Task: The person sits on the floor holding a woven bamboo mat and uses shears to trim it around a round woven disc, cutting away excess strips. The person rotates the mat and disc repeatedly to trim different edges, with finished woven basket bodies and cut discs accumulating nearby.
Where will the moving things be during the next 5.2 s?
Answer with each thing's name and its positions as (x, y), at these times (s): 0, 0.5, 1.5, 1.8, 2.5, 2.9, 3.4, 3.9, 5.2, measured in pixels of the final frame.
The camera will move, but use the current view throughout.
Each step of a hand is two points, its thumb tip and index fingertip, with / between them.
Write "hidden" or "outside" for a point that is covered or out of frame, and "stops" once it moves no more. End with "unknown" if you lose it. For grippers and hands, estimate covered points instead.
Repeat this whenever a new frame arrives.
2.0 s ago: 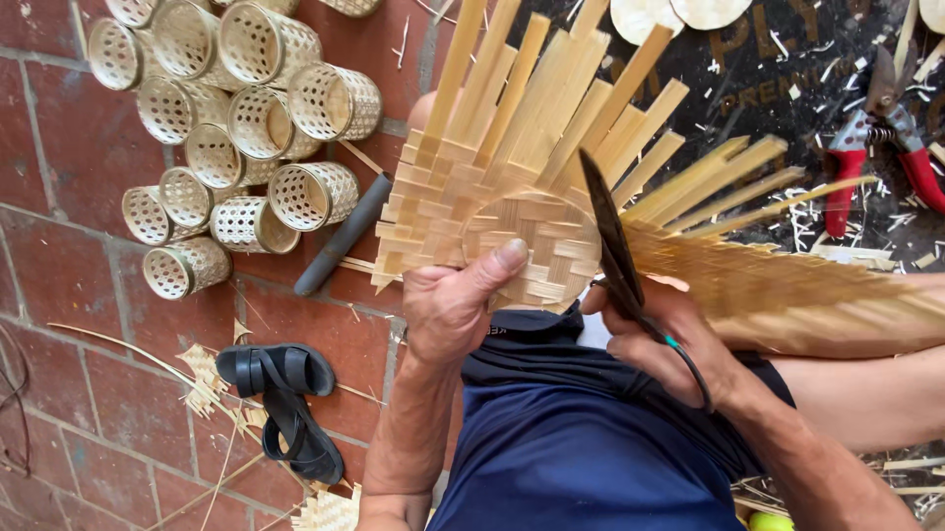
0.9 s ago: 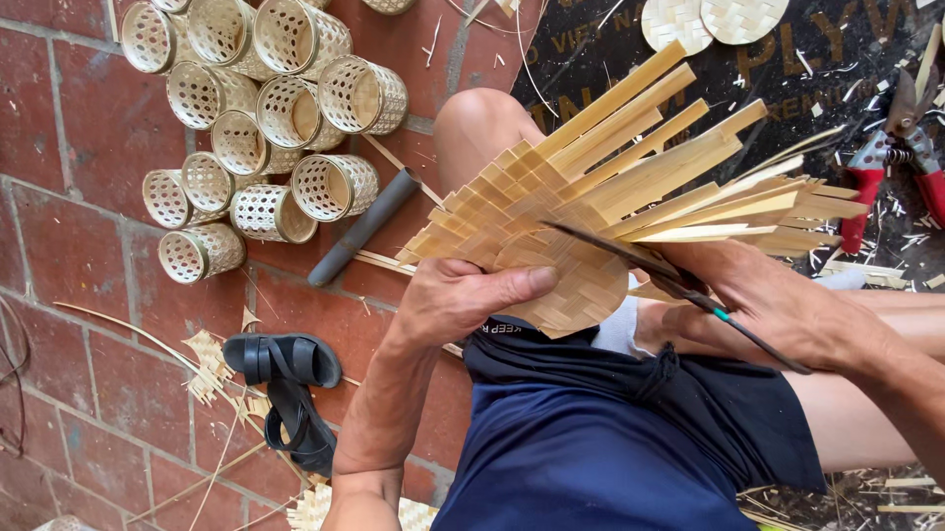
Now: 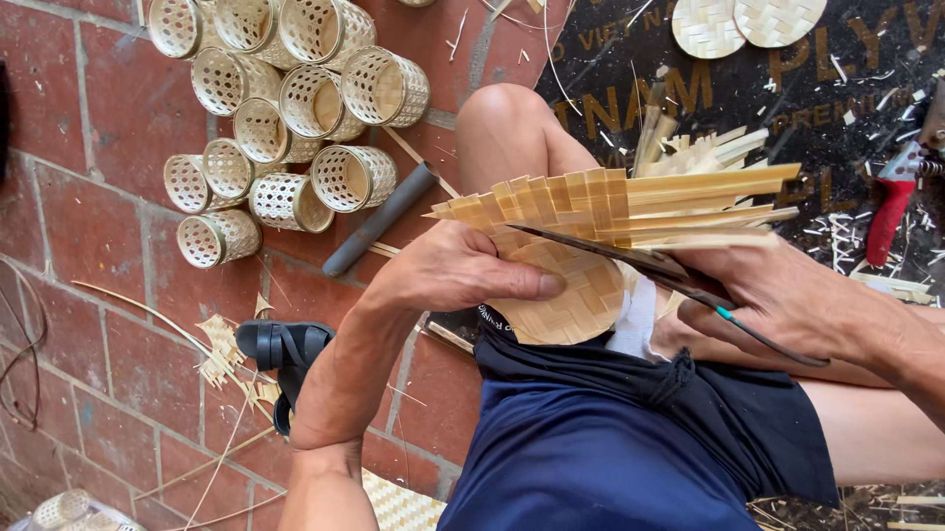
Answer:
large dark metal shears: (664, 271) (616, 256) (512, 209) (682, 182) (739, 237) (685, 250) (695, 265) (691, 277) (699, 296)
woven bamboo mat: (620, 199) (635, 190) (687, 162) stops
round woven bamboo disc: (558, 289) (531, 284) (488, 288) (551, 266) (627, 190) (652, 196) (655, 213) (657, 214) (643, 257)
round woven bamboo disc: hidden hidden (467, 268) (553, 249) (647, 177) (669, 187) (666, 204) (669, 205) (645, 248)
left hand: (551, 286)/(572, 263) (530, 281)/(541, 261) (492, 291)/(492, 283) (526, 251)/(571, 236) (636, 184)/(626, 152) (659, 197)/(655, 171) (660, 217)/(657, 193) (662, 216)/(660, 194) (658, 261)/(666, 239)
right hand: (679, 311)/(666, 273) (632, 292)/(645, 265) (515, 278)/(519, 249) (596, 251)/(598, 225) (670, 263)/(676, 224) (648, 292)/(657, 234) (659, 314)/(668, 286) (649, 318)/(647, 270) (678, 349)/(665, 314)

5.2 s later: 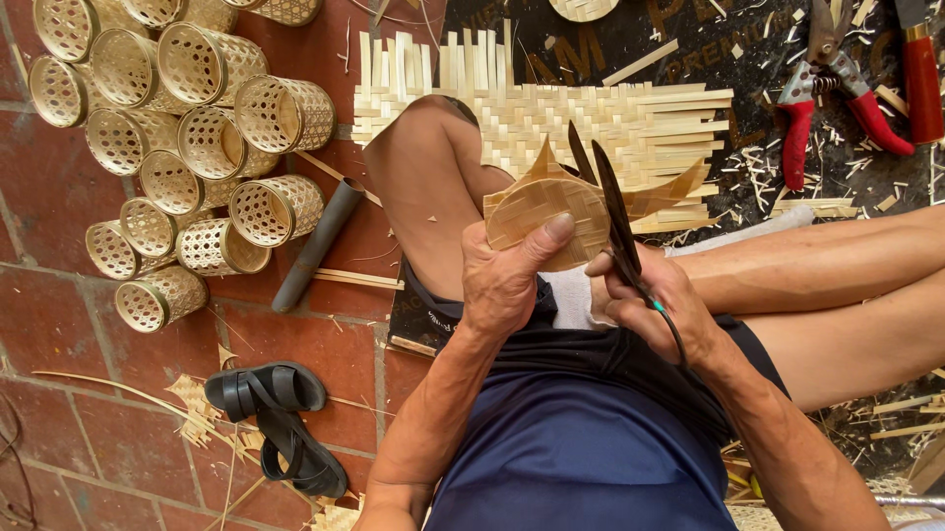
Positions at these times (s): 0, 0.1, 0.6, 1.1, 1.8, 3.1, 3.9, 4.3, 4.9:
large dark metal shears: (625, 251) (627, 252) (633, 265) (631, 265) (623, 272) (722, 205) (605, 255) (612, 258) (702, 172)
round woven bamboo disc: (549, 224) (553, 229) (544, 253) (541, 265) (543, 290) (549, 198) (533, 232) (532, 241) (579, 230)
round woven bamboo disc: (549, 215) (553, 218) (545, 245) (538, 259) (542, 284) (549, 198) (533, 229) (532, 239) (580, 228)
left hand: (561, 225)/(569, 201) (565, 230)/(572, 206) (560, 260)/(572, 236) (555, 272)/(568, 250) (550, 307)/(563, 273) (543, 230)/(557, 201) (550, 243)/(555, 214) (549, 260)/(560, 229) (592, 226)/(600, 207)
right hand: (616, 307)/(597, 275) (614, 306)/(599, 276) (643, 310)/(617, 260) (633, 305)/(616, 272) (637, 311)/(634, 270) (586, 223)/(611, 195) (583, 304)/(584, 270) (607, 310)/(590, 270) (625, 234)/(638, 203)

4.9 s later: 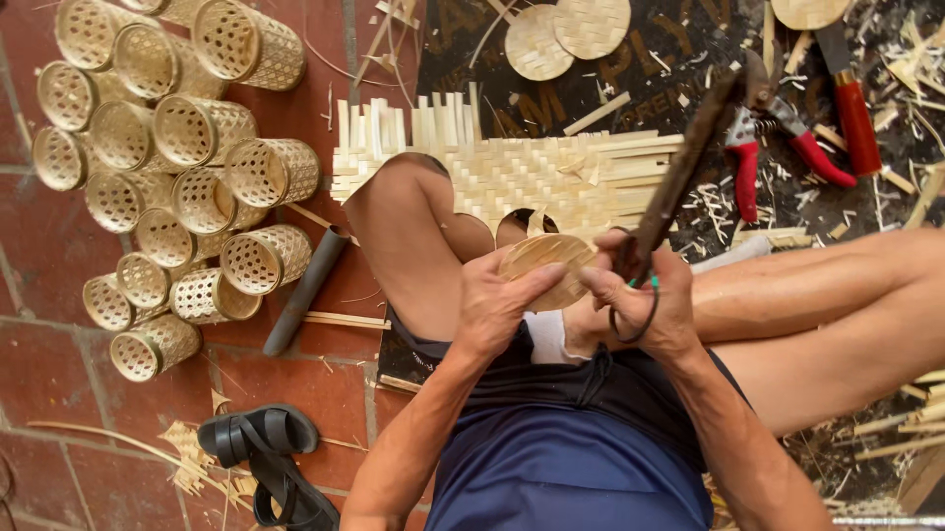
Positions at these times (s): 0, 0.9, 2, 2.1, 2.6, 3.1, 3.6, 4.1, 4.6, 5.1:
large dark metal shears: (660, 214) (774, 193) (748, 173) (640, 155) (408, 195) (407, 215) (406, 213) (406, 216) (427, 211) (428, 211)
woven bamboo mat: (517, 174) (517, 174) (475, 201) (435, 228) (422, 248) (432, 251) (430, 249) (431, 241) stops
round woven bamboo disc: (549, 271) (672, 211) (609, 234) (527, 236) (411, 265) (415, 273) stops
round woven bamboo disc: (549, 270) (584, 79) stops
left hand: (559, 269)/(567, 250) (329, 179)/(343, 197) (399, 242)/(404, 226) (385, 265)/(399, 254) (379, 288)/(405, 281) (383, 294)/(405, 294) (385, 298)/(394, 305) (410, 271)/(419, 275) (404, 278)/(414, 268) (409, 284)/(414, 269)
right hand: (594, 273)/(604, 243) (702, 212)/(704, 210) (652, 222)/(662, 206) (569, 218)/(575, 205) (425, 233)/(445, 220) (434, 243)/(450, 229) (434, 239)/(450, 228) (433, 243)/(449, 232) (440, 247)/(450, 232) (443, 247)/(455, 229)

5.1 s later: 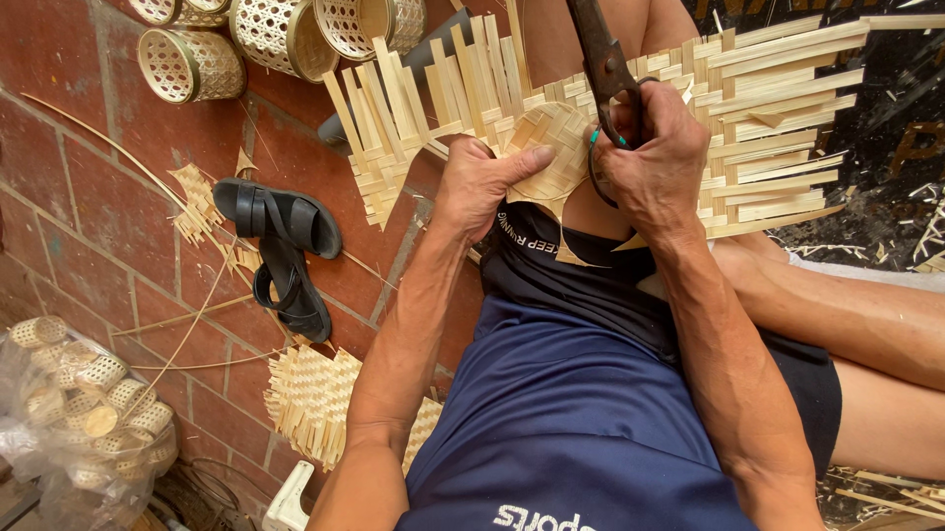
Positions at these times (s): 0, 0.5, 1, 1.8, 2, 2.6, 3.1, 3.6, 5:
large dark metal shears: (607, 68) (604, 64) (722, 253) (681, 241) (671, 242) (663, 264) (692, 267) (709, 287) (747, 291)
woven bamboo mat: (598, 112) (598, 111) (678, 39) (780, 137) (754, 148) (732, 194) (742, 208) (728, 209) (702, 170)
round woven bamboo disc: (548, 150) (546, 152) (548, 96) (653, 171) (643, 162) (630, 191) (648, 209) (663, 231) (670, 287)
left hand: (544, 154)/(552, 138) (545, 155)/(551, 138) (533, 105)/(531, 83) (635, 166)/(635, 144) (626, 163)/(630, 139) (629, 186)/(637, 153) (648, 206)/(662, 176) (667, 228)/(697, 178) (675, 287)/(738, 226)
right hand: (596, 125)/(626, 110) (596, 124)/(621, 106) (652, 289)/(658, 256) (637, 279)/(639, 272) (628, 293)/(613, 274) (633, 312)/(621, 296) (652, 327)/(638, 283) (685, 344)/(667, 305) (733, 338)/(729, 311)

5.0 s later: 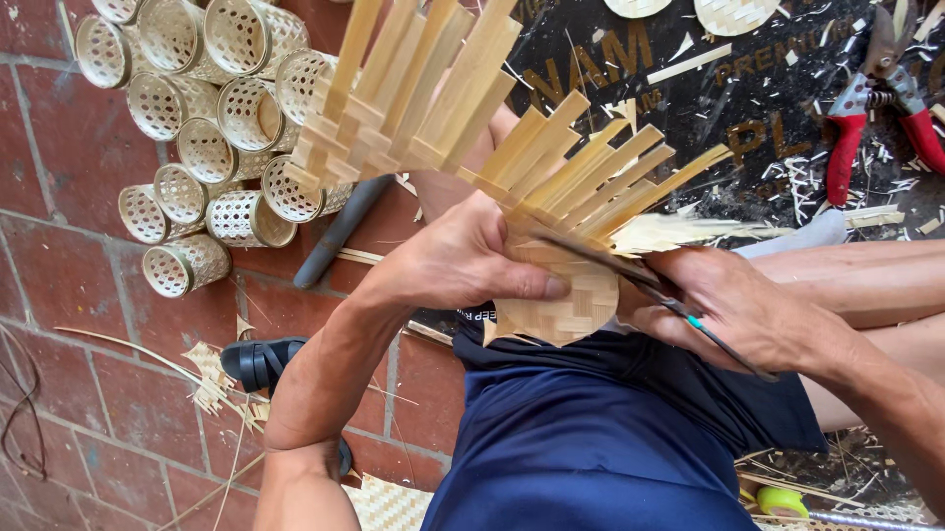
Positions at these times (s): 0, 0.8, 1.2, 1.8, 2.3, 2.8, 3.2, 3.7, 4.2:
large dark metal shears: (642, 277) (637, 247) (643, 211) (663, 271) (598, 197) (857, 193) (759, 199) (678, 218) (674, 229)
woven bamboo mat: (569, 199) (585, 147) (599, 98) (485, 61) stops
round woven bamboo disc: (557, 291) (575, 289) (558, 266) (458, 285) (516, 282) (651, 192) (601, 163) (630, 164) (631, 168)
woven bamboo cutout: hidden hidden hidden (454, 283) (517, 275) (659, 179) (621, 140) (643, 149) (643, 153)
left hand: (556, 289)/(587, 229) (581, 291)/(561, 267) (562, 274)/(552, 254) (465, 291)/(454, 272) (517, 290)/(531, 265) (647, 245)/(650, 187) (616, 177)/(605, 140) (645, 173)/(646, 160) (644, 180)/(639, 156)
right hand: (648, 319)/(639, 299) (648, 266)/(652, 238) (659, 247)/(669, 216) (675, 314)/(650, 284) (559, 274)/(568, 237) (694, 220)/(719, 183) (673, 227)/(689, 171) (631, 270)/(634, 238) (635, 274)/(636, 255)

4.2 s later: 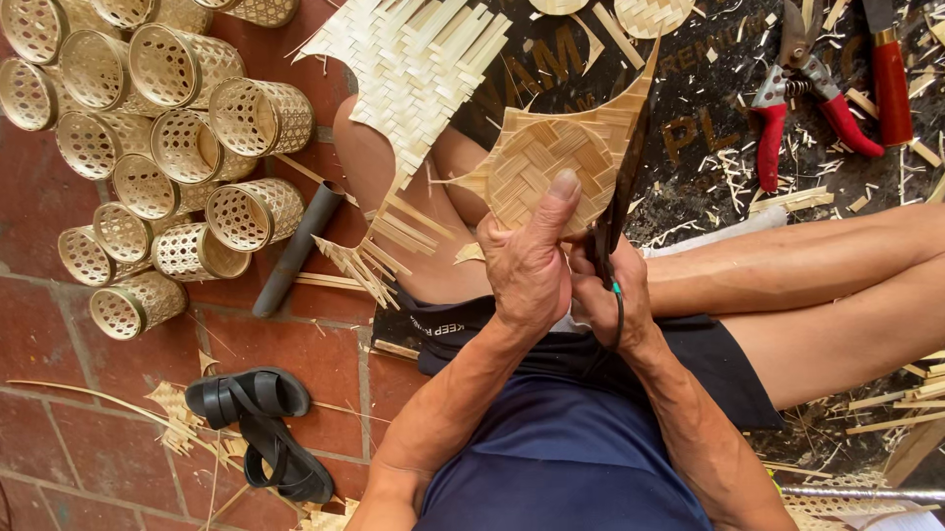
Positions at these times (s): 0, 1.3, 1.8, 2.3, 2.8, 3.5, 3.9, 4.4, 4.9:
large dark metal shears: (608, 229) (608, 270) (606, 277) (619, 287) (603, 289) (651, 268) (638, 203) (661, 215) (599, 246)
round woven bamboo disc: (551, 177) (530, 247) (530, 270) (525, 288) (523, 310) (468, 279) (522, 248) (524, 196) (536, 221)
woven bamboo cutout: (560, 162) (529, 237) (530, 262) (524, 280) (523, 303) (467, 274) (525, 244) (525, 190) (539, 216)
left hand: (563, 188)/(558, 165) (542, 261)/(552, 233) (536, 286)/(550, 259) (531, 306)/(547, 272) (520, 332)/(538, 301) (477, 304)/(496, 274) (507, 272)/(530, 232) (530, 197)/(529, 177) (551, 225)/(552, 199)
right hand: (578, 275)/(576, 257) (601, 327)/(586, 297) (607, 329)/(603, 301) (618, 331)/(586, 260) (624, 333)/(598, 281) (626, 293)/(617, 256) (557, 259)/(564, 237) (578, 241)/(584, 210) (574, 293)/(586, 281)

